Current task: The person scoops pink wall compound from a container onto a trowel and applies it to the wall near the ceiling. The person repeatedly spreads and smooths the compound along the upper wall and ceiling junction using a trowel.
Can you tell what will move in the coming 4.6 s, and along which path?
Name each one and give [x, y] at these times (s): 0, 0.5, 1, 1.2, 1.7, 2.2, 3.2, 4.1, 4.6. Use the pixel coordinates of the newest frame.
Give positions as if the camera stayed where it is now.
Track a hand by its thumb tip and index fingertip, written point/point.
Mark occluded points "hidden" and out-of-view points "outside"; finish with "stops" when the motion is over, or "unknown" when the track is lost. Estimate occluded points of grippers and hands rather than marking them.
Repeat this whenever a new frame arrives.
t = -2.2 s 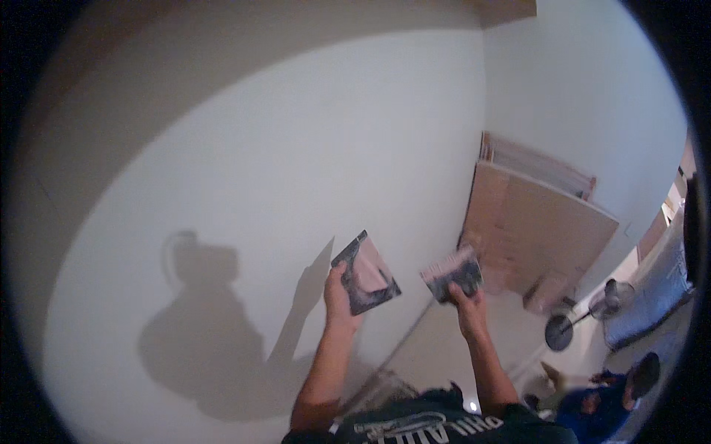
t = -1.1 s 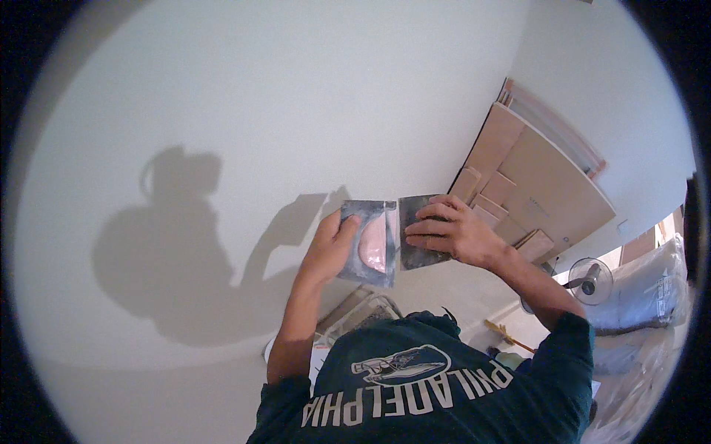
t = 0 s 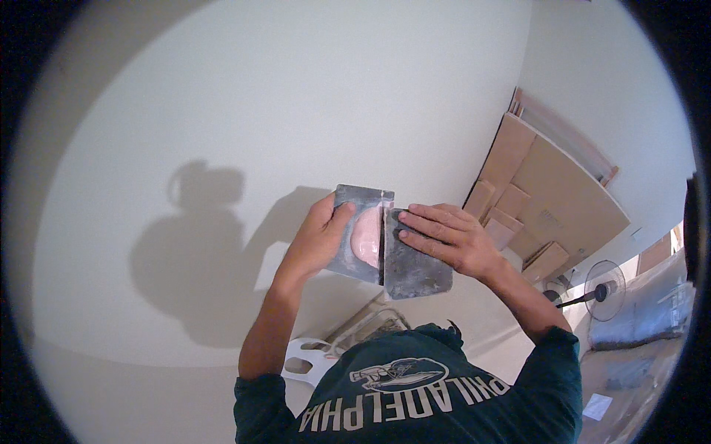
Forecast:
metal scraper with pink putty blob: [360, 233] [301, 139] [266, 123] [269, 124] [266, 122] [274, 112] [272, 113] [268, 121] [273, 116]
metal scraper with putty-smeared edge: [418, 254] [441, 150] outside outside outside outside hidden outside outside
left hand: [352, 204]/[359, 201] [302, 102]/[301, 115] [270, 87]/[273, 96] [268, 90]/[274, 96] [263, 88]/[272, 95] [273, 78]/[281, 85] [273, 76]/[271, 81] [264, 90]/[268, 92] [270, 84]/[275, 87]
right hand: [431, 247]/[406, 231] [439, 162]/[429, 157] outside outside outside outside outside outside outside

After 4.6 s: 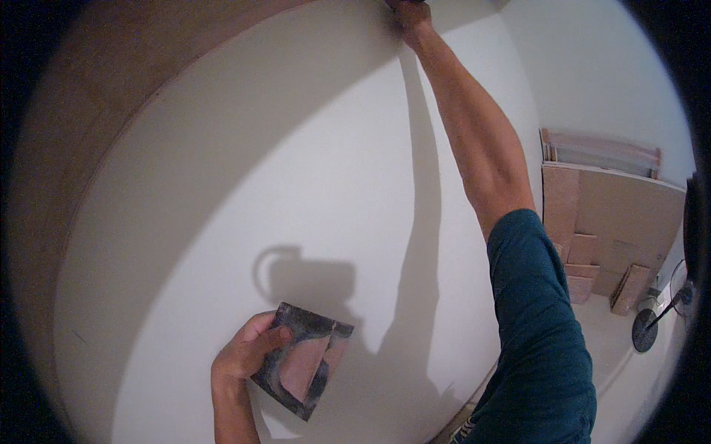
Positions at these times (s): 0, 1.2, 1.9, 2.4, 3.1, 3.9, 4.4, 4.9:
metal scraper with pink putty blob: [302, 359] [306, 343] [291, 427] outside outside outside outside outside
metal scraper with putty-smeared edge: [404, 2] [246, 52] [134, 151] [326, 34] [284, 46] [118, 183] [56, 305] outside
left hand: [286, 329]/[294, 321] [299, 314]/[313, 316] [270, 410]/[289, 401] outside/[288, 441] outside outside outside outside
right hand: outside [226, 74]/[239, 77] [133, 178]/[136, 144] [303, 40]/[304, 50] [261, 30]/[266, 40] [126, 209]/[120, 175] [86, 326]/[59, 287] outside

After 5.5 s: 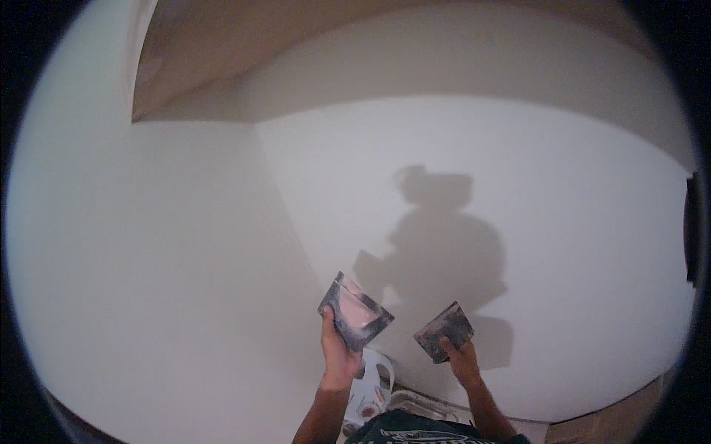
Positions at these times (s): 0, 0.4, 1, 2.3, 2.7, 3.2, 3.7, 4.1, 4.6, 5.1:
metal scraper with pink putty blob: [355, 312] [325, 313] [309, 315] [203, 285] [199, 285] [196, 289] [200, 283] [228, 290] [259, 312] [205, 288]
metal scraper with putty-smeared edge: [444, 332] [398, 305] [336, 307] [303, 133] [296, 119] [279, 123] [286, 168] [306, 276] [287, 309] [299, 265]
left hand: [326, 308]/[344, 295] [308, 294]/[323, 296] [303, 297]/[312, 300] [193, 270]/[197, 276] [189, 271]/[191, 278] [185, 275]/[189, 282] [190, 269]/[194, 275] [214, 277]/[219, 280] [252, 294]/[256, 299] [195, 274]/[197, 279]
right hand: [441, 340]/[440, 332] [402, 319]/[393, 303] [347, 320]/[331, 314] [287, 147]/[305, 130] [274, 126]/[301, 112] [262, 133]/[285, 116] [280, 178]/[284, 167] [309, 280]/[301, 270] [294, 317]/[280, 317] [301, 277]/[296, 267]

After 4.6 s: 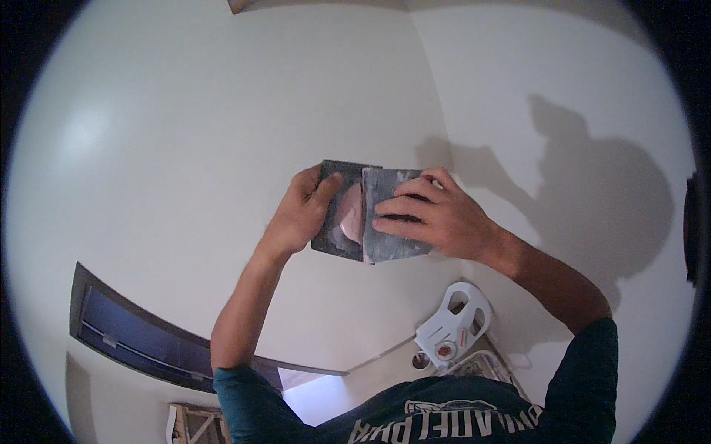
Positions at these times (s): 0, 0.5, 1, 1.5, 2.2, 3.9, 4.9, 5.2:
metal scraper with pink putty blob: [344, 211] [271, 166] [258, 165] [257, 162] [257, 161] [435, 275] [413, 296] [403, 292]
metal scraper with putty-smeared edge: [397, 214] [431, 147] outside outside outside [464, 276] [440, 257] [417, 302]
left hand: [339, 175]/[345, 188] [257, 144]/[262, 154] [244, 143]/[251, 153] [242, 142]/[247, 154] [242, 143]/[247, 155] [416, 266]/[419, 264] [397, 294]/[405, 283] [390, 284]/[400, 282]
right hand: [406, 231]/[380, 227] [430, 166]/[424, 150] outside outside outside [475, 277]/[473, 277] [442, 264]/[456, 246] [420, 304]/[413, 288]

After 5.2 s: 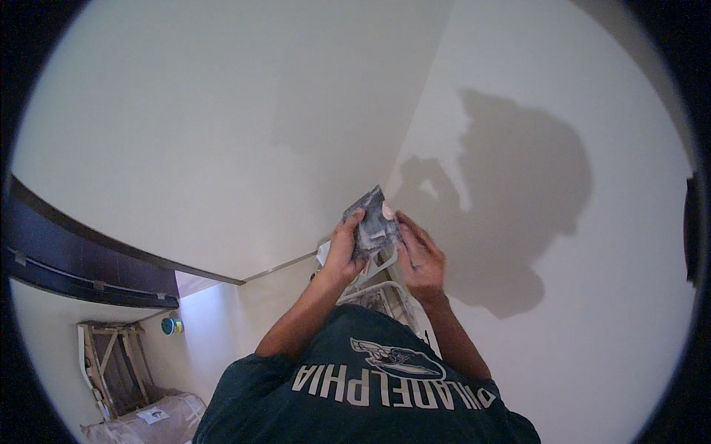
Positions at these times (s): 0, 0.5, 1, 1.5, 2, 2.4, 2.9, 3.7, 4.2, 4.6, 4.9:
metal scraper with pink putty blob: [371, 223] [360, 213] [359, 210] [260, 61] [231, 49] [240, 46] [233, 48] [239, 44] [378, 157] [384, 164] [385, 160]
metal scraper with putty-smeared edge: [402, 242] [412, 226] [418, 220] [421, 110] outside outside outside [463, 34] [416, 183] [436, 198] [429, 190]
left hand: [358, 208]/[368, 208] [361, 189]/[366, 184] [363, 179]/[364, 168] [261, 42]/[259, 46] [232, 29]/[232, 32] [241, 25]/[241, 27] [232, 30]/[233, 33] [233, 30]/[233, 32] [366, 144]/[375, 142] [387, 141]/[387, 138] [394, 135]/[394, 129]
right hand: [402, 246]/[402, 222] [423, 247]/[405, 230] [425, 231]/[407, 215] [419, 115]/[414, 105] outside unknown

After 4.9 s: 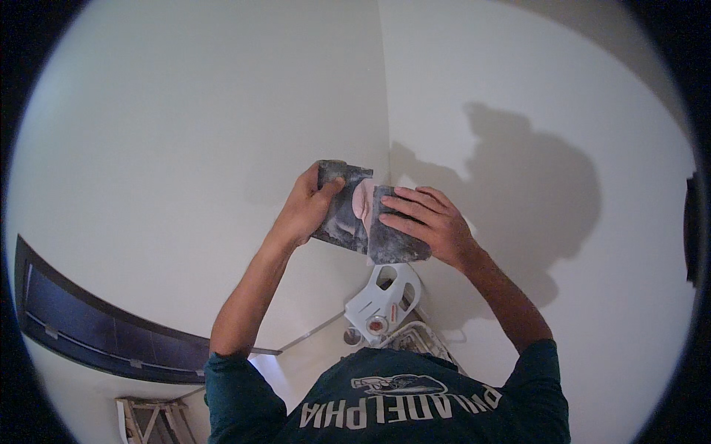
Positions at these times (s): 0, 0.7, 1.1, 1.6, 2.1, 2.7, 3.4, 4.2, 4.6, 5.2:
metal scraper with pink putty blob: [343, 206] [287, 152] [211, 98] [198, 103] [200, 98] [196, 104] [244, 134] [399, 270] [408, 268] [394, 245]
metal scraper with putty-smeared edge: [400, 224] [398, 215] [386, 83] outside outside outside [420, 273] [442, 275] [446, 260] [431, 254]
left hand: [342, 177]/[345, 170] [287, 127]/[284, 132] [198, 83]/[203, 86] [190, 85]/[195, 91] [189, 83]/[195, 88] [184, 88]/[191, 91] [221, 128]/[234, 129] [390, 256]/[393, 250] [410, 251]/[412, 248] [381, 237]/[380, 231]
right hand: [406, 232]/[384, 217] [407, 225]/[396, 213] [375, 89]/[370, 81] outside outside outside [410, 284]/[411, 276] [447, 289]/[434, 271] [451, 278]/[436, 273] [438, 259]/[426, 244]

